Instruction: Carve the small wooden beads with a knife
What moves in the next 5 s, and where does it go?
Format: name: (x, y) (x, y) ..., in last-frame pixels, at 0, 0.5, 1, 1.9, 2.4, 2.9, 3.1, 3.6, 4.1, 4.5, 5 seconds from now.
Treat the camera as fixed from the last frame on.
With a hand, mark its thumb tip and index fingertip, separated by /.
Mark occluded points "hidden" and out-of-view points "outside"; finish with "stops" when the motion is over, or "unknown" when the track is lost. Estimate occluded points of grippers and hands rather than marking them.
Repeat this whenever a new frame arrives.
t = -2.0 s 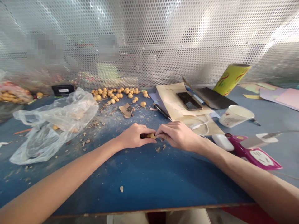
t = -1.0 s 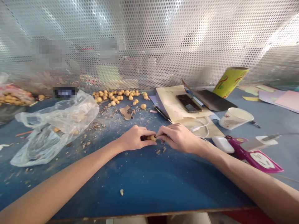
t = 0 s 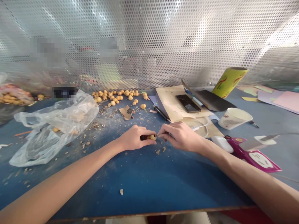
small wooden bead: (154, 138) (153, 137) (153, 136) (144, 125) (148, 127) stops
thin carving knife: (162, 134) (161, 137) (163, 130) (156, 123) (161, 125) (161, 128) stops
left hand: (156, 144)/(157, 137) (156, 144)/(157, 138) (155, 141)/(156, 135) (149, 130)/(148, 125) (152, 131)/(150, 126) stops
right hand: (160, 135)/(160, 136) (160, 135)/(161, 137) (162, 129)/(162, 131) (155, 123)/(150, 120) (159, 126)/(156, 126) (159, 128)/(155, 129) (158, 129)/(155, 130) (159, 130)/(156, 131) stops

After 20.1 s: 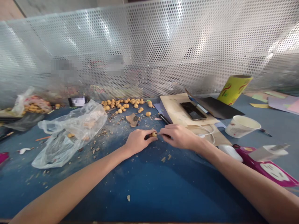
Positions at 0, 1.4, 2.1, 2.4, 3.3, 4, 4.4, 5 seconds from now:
small wooden bead: (155, 134) (154, 134) (154, 135) (154, 135) (152, 132) (147, 126) (148, 127) (145, 133)
black pen-shaped tool: (164, 119) (164, 119) (164, 119) (164, 119) (164, 119) (164, 119) (166, 121) (176, 118)
left hand: (157, 138)/(156, 132) (157, 138)/(156, 132) (157, 138)/(156, 134) (158, 139)/(156, 136) (155, 136)/(155, 130) (151, 129)/(151, 125) (151, 130)/(151, 126) (150, 134)/(152, 135)
right hand: (163, 135)/(162, 138) (162, 135)/(161, 137) (163, 135)/(162, 139) (165, 137)/(165, 140) (164, 139)/(158, 136) (171, 130)/(168, 119) (168, 125)/(170, 124) (171, 122)/(173, 122)

